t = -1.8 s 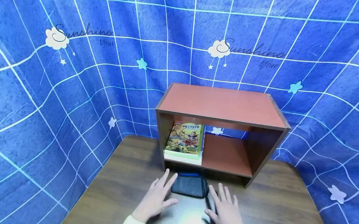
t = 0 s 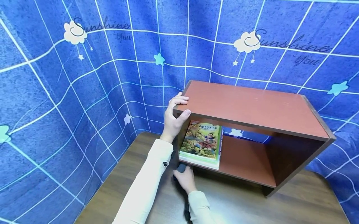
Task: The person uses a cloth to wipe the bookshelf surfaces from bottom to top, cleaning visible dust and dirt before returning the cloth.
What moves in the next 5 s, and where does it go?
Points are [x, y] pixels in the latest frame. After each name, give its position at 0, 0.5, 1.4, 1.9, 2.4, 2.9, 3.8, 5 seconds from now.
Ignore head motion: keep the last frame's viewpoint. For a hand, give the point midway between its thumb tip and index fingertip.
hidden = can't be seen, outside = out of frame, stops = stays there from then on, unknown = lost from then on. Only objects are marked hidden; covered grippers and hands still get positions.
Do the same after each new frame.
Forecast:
dark gray and blue cleaning cloth: [181, 169] [181, 167] [179, 170] [180, 169] [181, 173] [182, 173] [188, 172] hidden
right hand: [174, 169] [175, 169] [174, 170] [175, 172] [175, 174] [177, 173] [188, 168] unknown

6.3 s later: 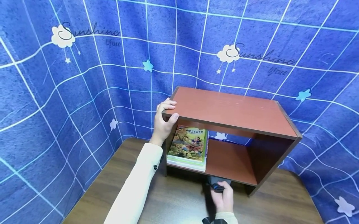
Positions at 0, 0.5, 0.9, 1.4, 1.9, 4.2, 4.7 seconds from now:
dark gray and blue cleaning cloth: [218, 183] [184, 176] [175, 174] [182, 176] [214, 184] [232, 197] [237, 203]
right hand: [215, 178] [182, 174] [173, 168] [180, 172] [212, 180] [222, 200] [266, 169]

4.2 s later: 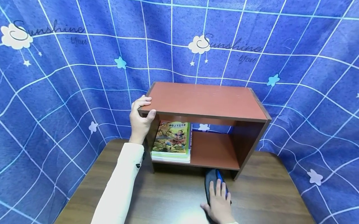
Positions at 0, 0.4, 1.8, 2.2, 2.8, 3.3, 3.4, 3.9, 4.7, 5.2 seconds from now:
dark gray and blue cleaning cloth: [215, 185] [217, 190] [218, 179] [227, 174] [238, 173] [235, 174] [234, 175] [235, 173] [235, 176] [234, 173]
left hand: [149, 107] [148, 106] [219, 189] [223, 174] [234, 179] [230, 178] stops
right hand: [207, 189] [242, 155] [254, 109] stops

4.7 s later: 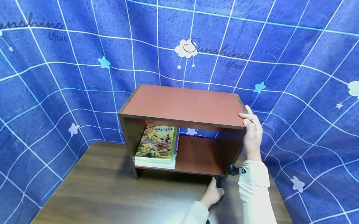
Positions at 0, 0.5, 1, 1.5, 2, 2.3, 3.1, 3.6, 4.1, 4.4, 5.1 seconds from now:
dark gray and blue cleaning cloth: [220, 184] [219, 180] [217, 185] [215, 175] [206, 157] [205, 156] [193, 157] [193, 157] [193, 157] [191, 152] [195, 158]
left hand: [217, 182] [215, 184] [214, 186] [205, 174] [197, 163] [202, 161] [160, 126] [128, 109] [126, 110] stops

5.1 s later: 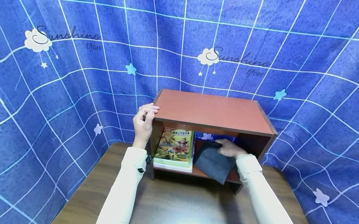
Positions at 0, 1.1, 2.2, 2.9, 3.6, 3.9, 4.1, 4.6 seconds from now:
dark gray and blue cleaning cloth: [214, 162] [209, 161] [213, 145] [206, 146] [207, 161] [208, 166] [208, 169] [217, 153]
right hand: [212, 144] [210, 166] [206, 144] [198, 145] [194, 164] [193, 173] [197, 174] [208, 157]

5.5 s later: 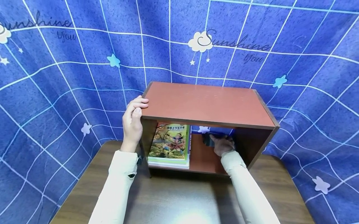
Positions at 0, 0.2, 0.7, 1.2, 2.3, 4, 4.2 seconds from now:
dark gray and blue cleaning cloth: [215, 140] [215, 143] [218, 153] [220, 164] [208, 161] [218, 163] [213, 161]
left hand: [140, 108] [139, 107] [139, 107] [139, 108] [139, 108] [210, 157] [215, 166]
right hand: [209, 140] [210, 144] [212, 156] [211, 165] [199, 163] [262, 109] [261, 110]

